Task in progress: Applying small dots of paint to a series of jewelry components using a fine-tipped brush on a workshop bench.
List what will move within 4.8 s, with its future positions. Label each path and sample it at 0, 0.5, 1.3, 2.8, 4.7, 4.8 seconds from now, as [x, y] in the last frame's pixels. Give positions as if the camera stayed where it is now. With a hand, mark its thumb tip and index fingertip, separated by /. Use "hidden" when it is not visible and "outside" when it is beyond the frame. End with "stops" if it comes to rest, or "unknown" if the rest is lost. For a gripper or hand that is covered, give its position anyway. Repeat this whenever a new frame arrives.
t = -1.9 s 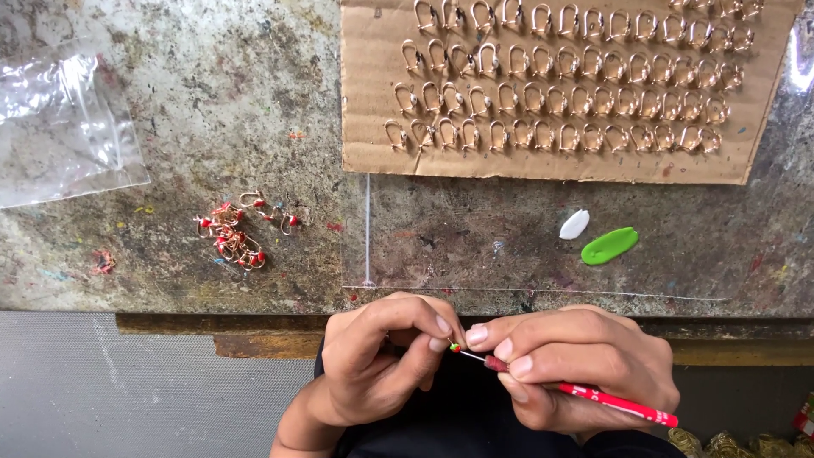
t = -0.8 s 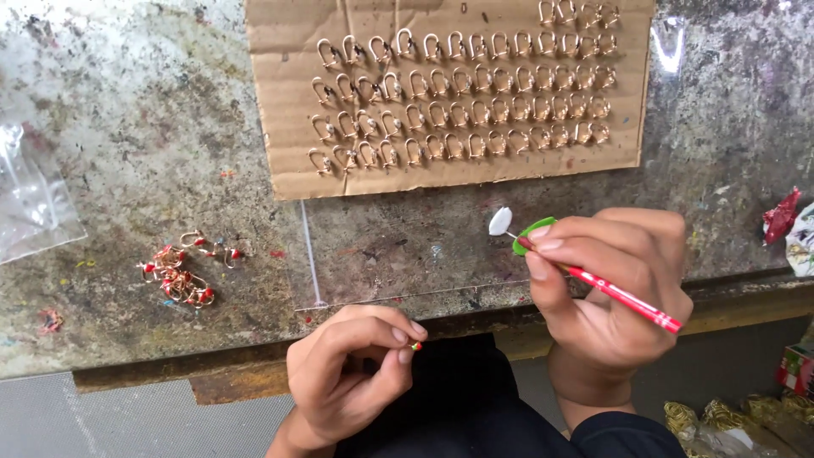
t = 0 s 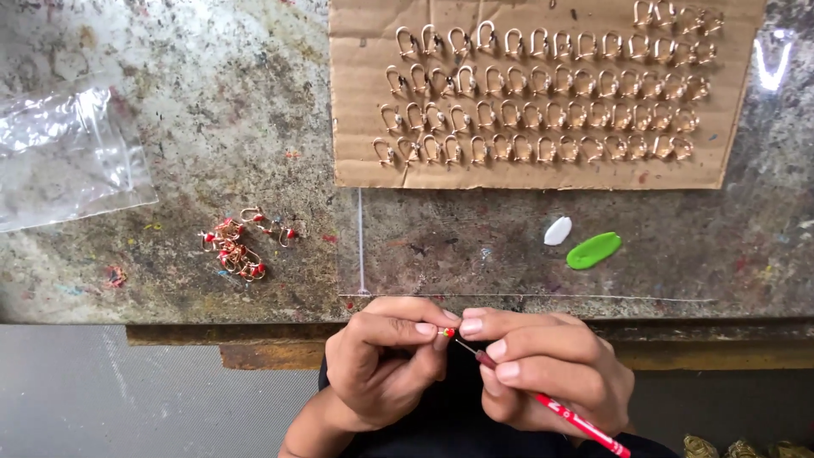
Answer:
red fine-tipped brush: [544, 399] [537, 392] [534, 390] [692, 331] [541, 395] [540, 393]
left hand: [445, 336]/[420, 335] [445, 331]/[422, 329] [444, 334]/[423, 330] [439, 336]/[438, 331] [424, 336]/[430, 335] [425, 336]/[431, 334]
right hand: [481, 366]/[508, 369] [475, 357]/[501, 362] [475, 356]/[501, 361] [598, 281]/[624, 276] [477, 380]/[495, 373] [476, 381]/[493, 371]

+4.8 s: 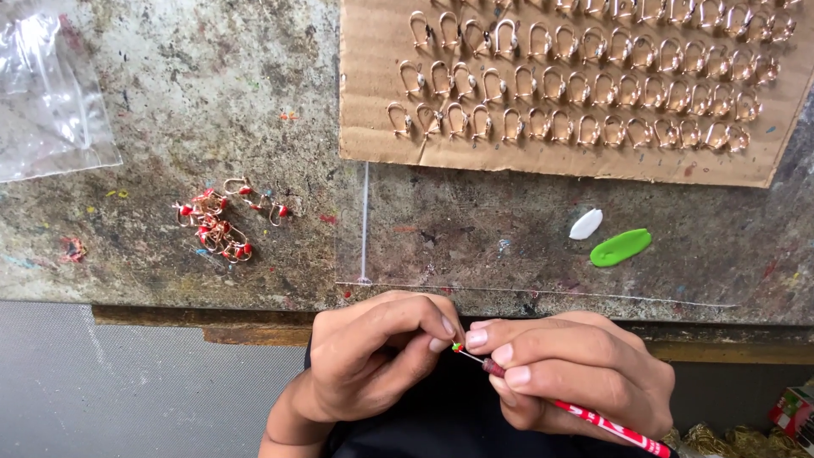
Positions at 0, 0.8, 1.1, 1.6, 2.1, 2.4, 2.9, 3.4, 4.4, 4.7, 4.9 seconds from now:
red fine-tipped brush: [568, 407] [568, 405] [570, 406] [586, 413] outside [677, 435] [667, 424] [666, 422] [675, 417] [684, 413] [674, 414]
gold earring with red charm: [457, 346] [456, 348] [456, 349] [460, 348] [471, 343] [471, 343] [450, 425] outside outside outside outside
left hand: [439, 336]/[445, 333] [438, 335]/[443, 331] [438, 336]/[442, 332] [440, 335]/[446, 333] [450, 338]/[454, 344] [453, 339]/[452, 352] [439, 423]/[447, 440] outside outside outside outside/[597, 10]
right hand: [493, 387]/[516, 380] [497, 388]/[520, 381] [499, 391]/[519, 380] [520, 399]/[542, 387] [611, 409]/[638, 418] [636, 395]/[653, 394] [625, 387]/[640, 386] [620, 382]/[638, 384] [623, 379]/[648, 385] [638, 384]/[654, 382] [630, 379]/[635, 376]

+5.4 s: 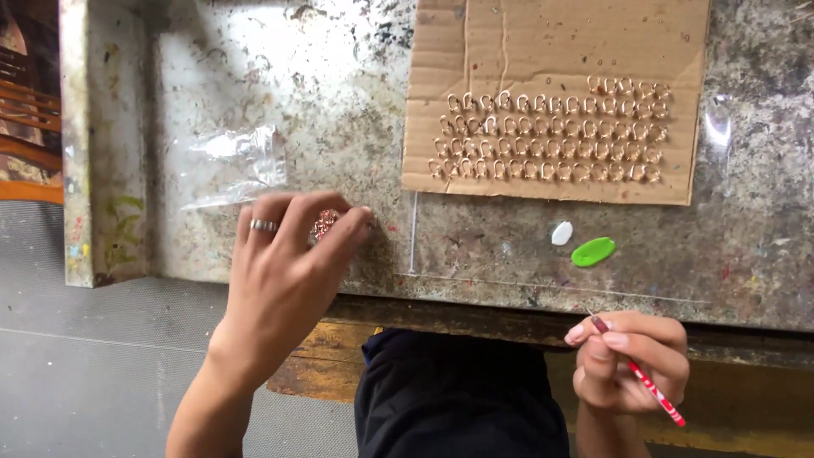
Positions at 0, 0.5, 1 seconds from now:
red fine-tipped brush: [636, 369] [784, 416] outside
gold earring with red charm: [371, 224] [397, 288] [418, 342]
left hand: [353, 232]/[357, 214] [380, 287]/[397, 294] [418, 341]/[418, 342]
right hand: [602, 346]/[615, 345] [753, 351]/[773, 373] outside

